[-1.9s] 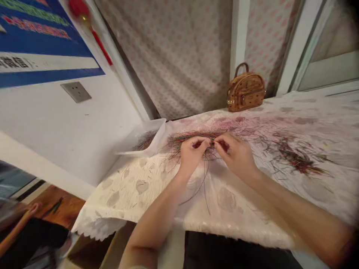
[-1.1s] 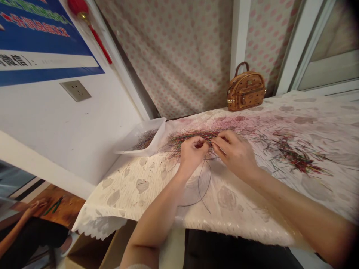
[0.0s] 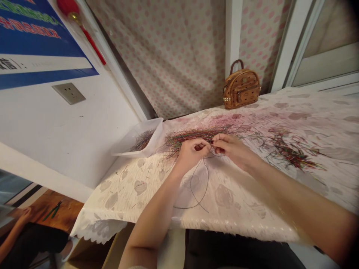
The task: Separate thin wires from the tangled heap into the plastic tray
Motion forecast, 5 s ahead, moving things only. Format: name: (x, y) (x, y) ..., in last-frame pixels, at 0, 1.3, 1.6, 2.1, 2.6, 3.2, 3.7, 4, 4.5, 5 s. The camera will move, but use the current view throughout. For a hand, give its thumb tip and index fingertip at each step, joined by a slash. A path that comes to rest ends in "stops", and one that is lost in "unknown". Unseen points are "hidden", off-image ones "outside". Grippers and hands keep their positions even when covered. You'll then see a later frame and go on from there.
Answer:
thin dark wire: (205, 187) (195, 185) (191, 181) (192, 183) (193, 184) (191, 168) (172, 150) (132, 123) hidden hidden
left hand: (210, 147)/(212, 150) (207, 144)/(207, 147) (207, 142)/(207, 145) (208, 143)/(207, 147) (210, 143)/(209, 148) (212, 146)/(211, 153) (171, 151)/(172, 155) (131, 127)/(132, 130) (194, 137)/(193, 133) (197, 137)/(199, 138)
right hand: (213, 143)/(217, 145) (212, 141)/(213, 147) (210, 144)/(205, 140) (210, 143)/(207, 142) (211, 141)/(210, 143) (221, 132)/(222, 135) (221, 132)/(221, 129) (216, 136)/(215, 140) (226, 129)/(225, 131) (221, 136)/(217, 138)

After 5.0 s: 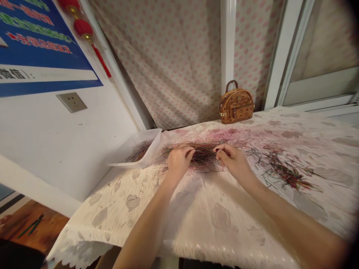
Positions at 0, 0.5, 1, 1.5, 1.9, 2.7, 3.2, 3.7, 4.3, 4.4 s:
thin orange-yellow wire: hidden (201, 155) (226, 130) (204, 147) (205, 152) (220, 150) (206, 154) (191, 162) (200, 187) (199, 186)
left hand: (195, 151)/(196, 151) (198, 150)/(200, 151) (184, 144)/(185, 146) (188, 146)/(188, 148) (203, 154)/(205, 154) (200, 158)/(203, 158) (179, 143)/(180, 145) (166, 141)/(167, 142) (187, 147)/(184, 152) (199, 152)/(197, 156)
right hand: (218, 151)/(214, 152) (207, 160)/(205, 165) (230, 138)/(227, 142) (207, 160)/(204, 162) (212, 153)/(204, 151) (254, 125)/(258, 134) (236, 134)/(241, 139) (206, 158)/(208, 164) (198, 167)/(199, 175) (198, 165)/(202, 175)

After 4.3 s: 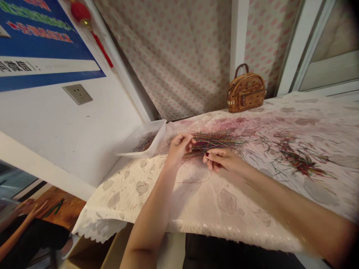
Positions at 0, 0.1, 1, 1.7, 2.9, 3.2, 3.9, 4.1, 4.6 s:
thin orange-yellow wire: (206, 173) (205, 173) (207, 172) (205, 164) (190, 178) (192, 180) (190, 179) (191, 180) (193, 182)
left hand: (192, 136)/(190, 141) (205, 140)/(203, 144) (209, 139)/(208, 138) (202, 138)/(204, 140) (211, 145)/(210, 151) (210, 144)/(213, 148) (208, 145)/(211, 149) (210, 147)/(214, 151) (210, 149)/(214, 153)
right hand: (204, 154)/(205, 163) (204, 153)/(208, 162) (204, 153)/(207, 161) (205, 155)/(208, 164) (216, 144)/(213, 141) (216, 145)/(215, 144) (218, 146)/(214, 149) (219, 145)/(216, 148) (215, 147)/(215, 149)

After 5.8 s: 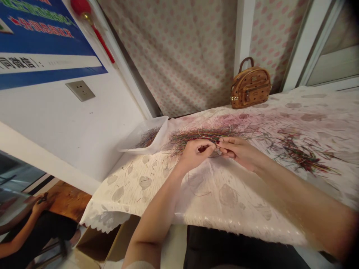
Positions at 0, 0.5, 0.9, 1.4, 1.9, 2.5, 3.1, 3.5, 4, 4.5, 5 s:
left hand: (215, 147)/(217, 152) (210, 141)/(212, 146) (211, 141)/(212, 147) (210, 141)/(212, 148) (210, 143)/(210, 149) (208, 145)/(207, 152) (206, 141)/(206, 148) (209, 144)/(208, 151) (212, 142)/(210, 149) (213, 144)/(214, 150) (212, 143)/(213, 148)
right hand: (215, 143)/(225, 150) (220, 142)/(213, 137) (218, 143)/(211, 144) (215, 145)/(216, 147) (215, 148)/(214, 150) (216, 148)/(207, 142) (216, 147)/(210, 140) (215, 149)/(208, 144) (215, 146)/(212, 145) (216, 144)/(217, 145) (217, 141)/(216, 144)

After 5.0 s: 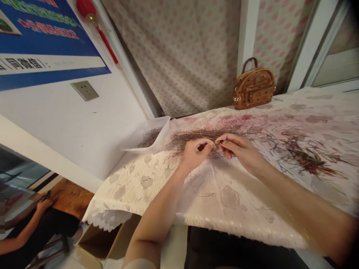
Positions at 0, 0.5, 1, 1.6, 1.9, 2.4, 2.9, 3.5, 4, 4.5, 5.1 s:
thin orange-yellow wire: (192, 181) (192, 181) (209, 149) (140, 129) (151, 132) hidden hidden hidden hidden hidden hidden
thin pale wire: hidden hidden hidden hidden hidden hidden (219, 134) (209, 131) (196, 134) (184, 137) (208, 145)
left hand: (214, 144)/(215, 149) (217, 146)/(218, 152) (206, 147)/(209, 153) (137, 129)/(141, 128) (152, 129)/(148, 126) (217, 140)/(217, 141) (211, 144)/(213, 139) (187, 130)/(189, 134) (164, 127)/(168, 130) (163, 128)/(166, 131) (195, 135)/(196, 133)
right hand: (219, 142)/(218, 145) (219, 145)/(222, 147) (233, 132)/(240, 137) (226, 134)/(224, 143) (228, 133)/(227, 141) (227, 141)/(222, 138) (230, 135)/(227, 141) (234, 130)/(235, 138) (225, 148)/(220, 151) (245, 122)/(243, 128) (243, 123)/(241, 127)

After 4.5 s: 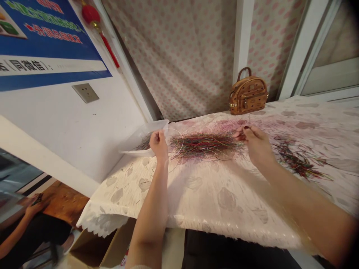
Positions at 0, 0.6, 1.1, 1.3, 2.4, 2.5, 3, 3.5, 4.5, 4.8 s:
thin pale wire: (183, 140) (206, 148) (215, 149) (212, 149) (205, 148) (205, 148) (197, 144) (193, 144) (216, 147) (219, 143)
left hand: (162, 131)/(165, 134) (193, 138)/(194, 136) (212, 143)/(212, 146) (207, 139)/(206, 143) (199, 135)/(202, 135) (198, 135)/(200, 135) (183, 133)/(188, 133) (166, 128)/(170, 129) (205, 152)/(207, 159) (202, 153)/(203, 159)
right hand: (241, 127)/(239, 133) (239, 128)/(237, 132) (229, 134)/(227, 138) (227, 135)/(226, 141) (220, 141)/(218, 146) (219, 141)/(217, 146) (210, 155)/(202, 158) (214, 160)/(206, 161) (231, 134)/(234, 135) (239, 129)/(244, 127)

